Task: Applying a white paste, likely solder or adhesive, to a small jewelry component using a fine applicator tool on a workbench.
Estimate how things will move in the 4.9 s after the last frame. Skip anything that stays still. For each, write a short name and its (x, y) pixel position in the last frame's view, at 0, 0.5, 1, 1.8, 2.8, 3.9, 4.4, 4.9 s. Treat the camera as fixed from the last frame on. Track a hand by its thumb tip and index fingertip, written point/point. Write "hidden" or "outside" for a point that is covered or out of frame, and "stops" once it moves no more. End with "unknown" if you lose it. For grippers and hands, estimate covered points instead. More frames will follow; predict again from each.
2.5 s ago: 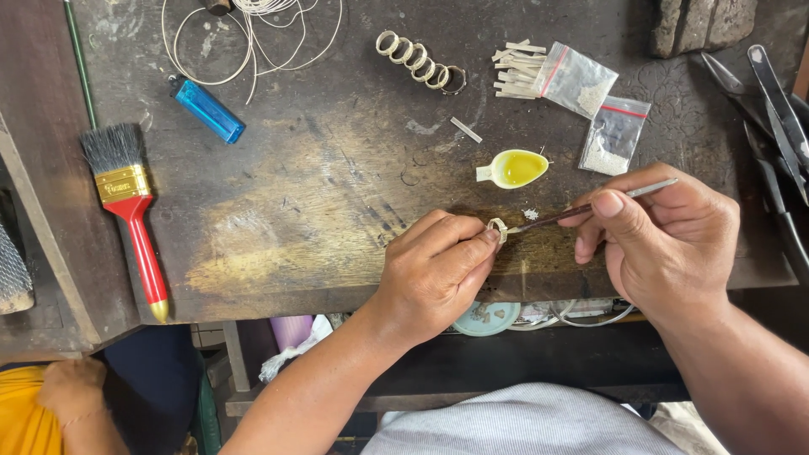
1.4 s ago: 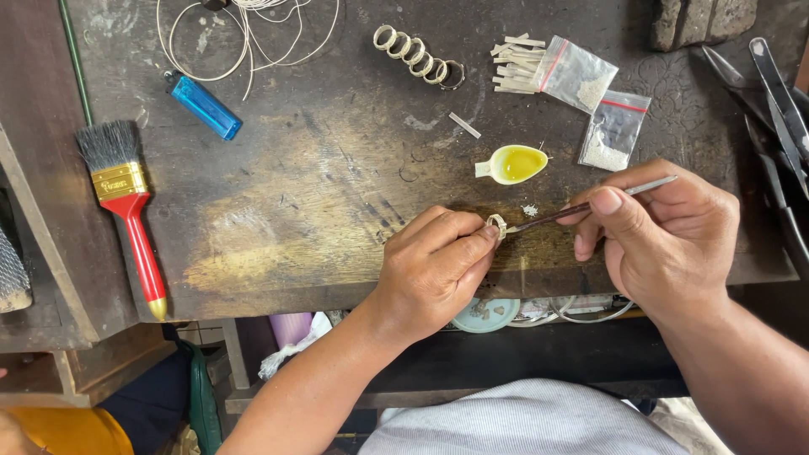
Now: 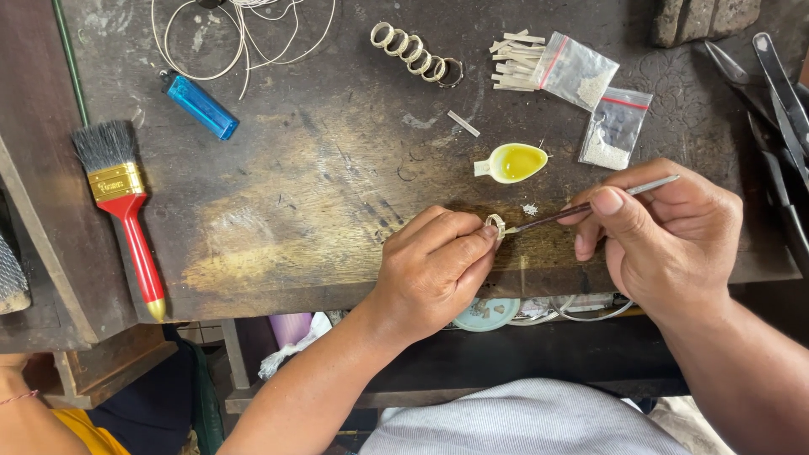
small silver ring: (496, 226) (497, 227) (497, 228) (497, 227) (497, 228) (499, 245) (487, 245) (486, 236)
thin brown and silver applicator brush: (592, 205) (594, 202) (594, 203) (594, 202) (594, 204) (637, 170) (620, 186) (625, 212)
left hand: (496, 232)/(491, 241) (496, 233)/(491, 242) (495, 234)/(493, 241) (496, 233)/(494, 241) (496, 232)/(493, 240) (499, 249)/(494, 259) (490, 256)/(488, 259) (475, 247)/(479, 248)
right hand: (598, 193)/(593, 201) (606, 188)/(596, 200) (603, 190)/(594, 200) (601, 188)/(596, 199) (603, 191)/(595, 201) (638, 154)/(629, 177) (635, 166)/(627, 174) (644, 196)/(636, 199)

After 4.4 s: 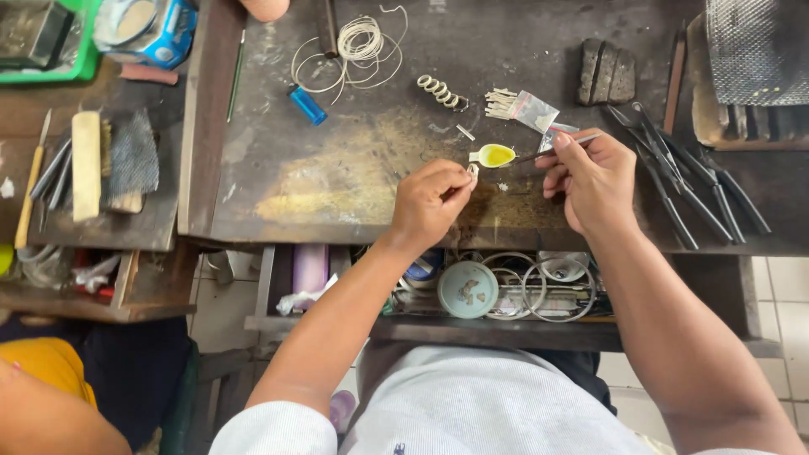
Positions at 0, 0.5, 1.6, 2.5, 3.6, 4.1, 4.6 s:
small silver ring: (473, 172) (473, 171) (480, 151) (483, 151) (480, 154) (488, 173) (490, 173)
thin brown and silver applicator brush: (554, 150) (556, 162) (559, 120) (549, 123) (532, 158) (550, 156) (545, 154)
left hand: (474, 181)/(473, 181) (466, 182)/(468, 178) (479, 161)/(478, 160) (479, 159)/(477, 152) (479, 158)/(478, 161) (491, 182)/(480, 182) (490, 179)/(483, 177)
right hand: (559, 134)/(558, 145) (563, 147)/(562, 155) (561, 106)/(559, 118) (551, 113)/(549, 128) (531, 155)/(532, 159) (549, 149)/(549, 153) (542, 148)/(543, 151)

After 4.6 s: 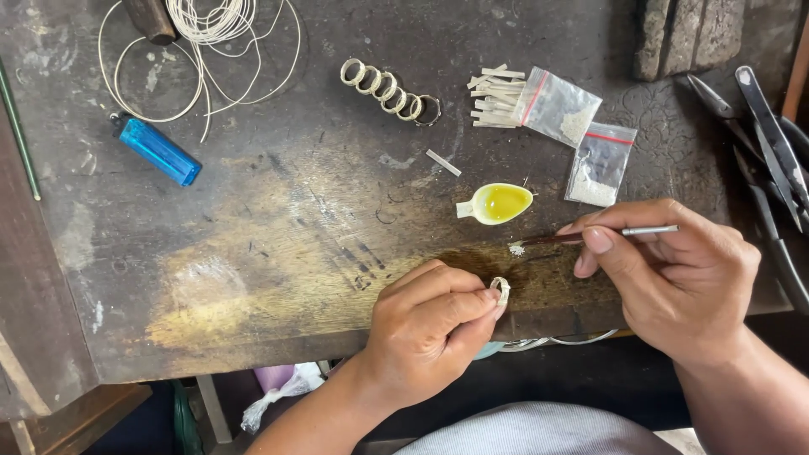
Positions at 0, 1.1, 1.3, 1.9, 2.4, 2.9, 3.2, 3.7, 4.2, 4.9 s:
small silver ring: (501, 291) (498, 283) (491, 277) stops
thin brown and silver applicator brush: (593, 236) (608, 230) (618, 232) (586, 260) stops
left hand: (502, 297)/(492, 307) (501, 292)/(492, 302) (496, 286)/(490, 295) (487, 288)/(484, 296) stops
right hand: (588, 225)/(588, 225) (606, 216)/(601, 217) (620, 215)/(612, 216) (601, 259)/(587, 257) (600, 258)/(584, 254) stops

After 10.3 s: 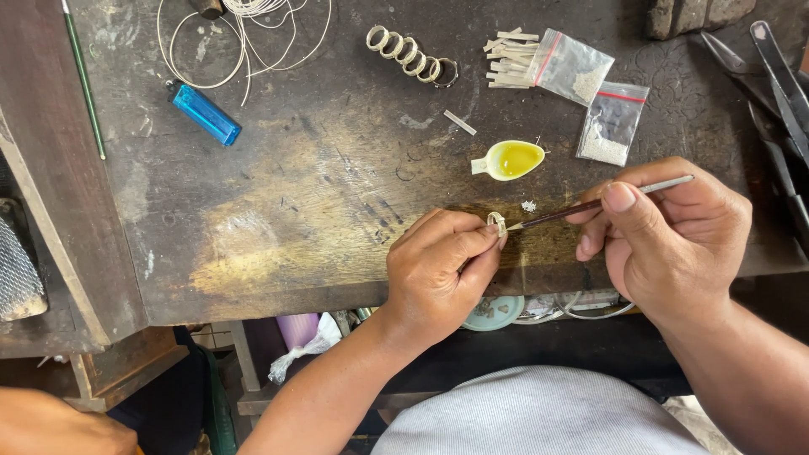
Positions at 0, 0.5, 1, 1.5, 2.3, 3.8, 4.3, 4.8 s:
small silver ring: (497, 224) (491, 228) (491, 243) (501, 245) (508, 223) (487, 217) (477, 231) (532, 292)
thin brown and silver applicator brush: (599, 203) (633, 211) (567, 293) (688, 280) (608, 197) (612, 198) (630, 247) (612, 296)
left hand: (499, 232)/(495, 238) (497, 241)/(490, 247) (493, 252)/(493, 251) (496, 258)/(498, 257) (502, 235)/(504, 236) (483, 233)/(482, 224) (480, 249)/(469, 240) (522, 297)/(518, 284)
right hand: (611, 189)/(603, 196) (638, 210)/(642, 197) (579, 307)/(560, 312) (687, 290)/(693, 278) (621, 185)/(623, 189) (628, 183)/(621, 192) (648, 208)/(616, 241) (576, 307)/(559, 316)

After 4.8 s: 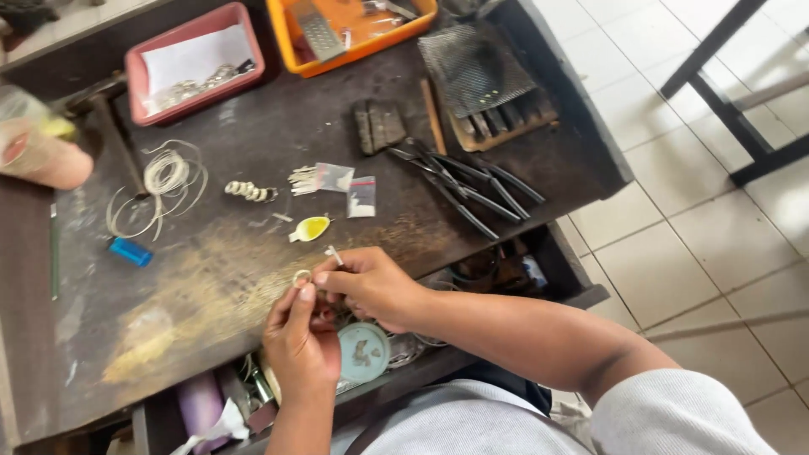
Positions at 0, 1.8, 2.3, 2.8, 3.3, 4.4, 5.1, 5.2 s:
small silver ring: (302, 279) (329, 255) (326, 257) (328, 255) (341, 236) (309, 276) (287, 256) (286, 256)
thin brown and silver applicator brush: (341, 267) (364, 246) (361, 246) (365, 243) (377, 225) (340, 257) (354, 192) (358, 197)
right hand: (316, 275)/(315, 286) (335, 254)/(336, 263) (332, 257)/(332, 265) (332, 252)/(338, 263) (346, 234)/(345, 240) (319, 267)/(311, 264) (349, 198)/(342, 197) (348, 202)/(348, 213)

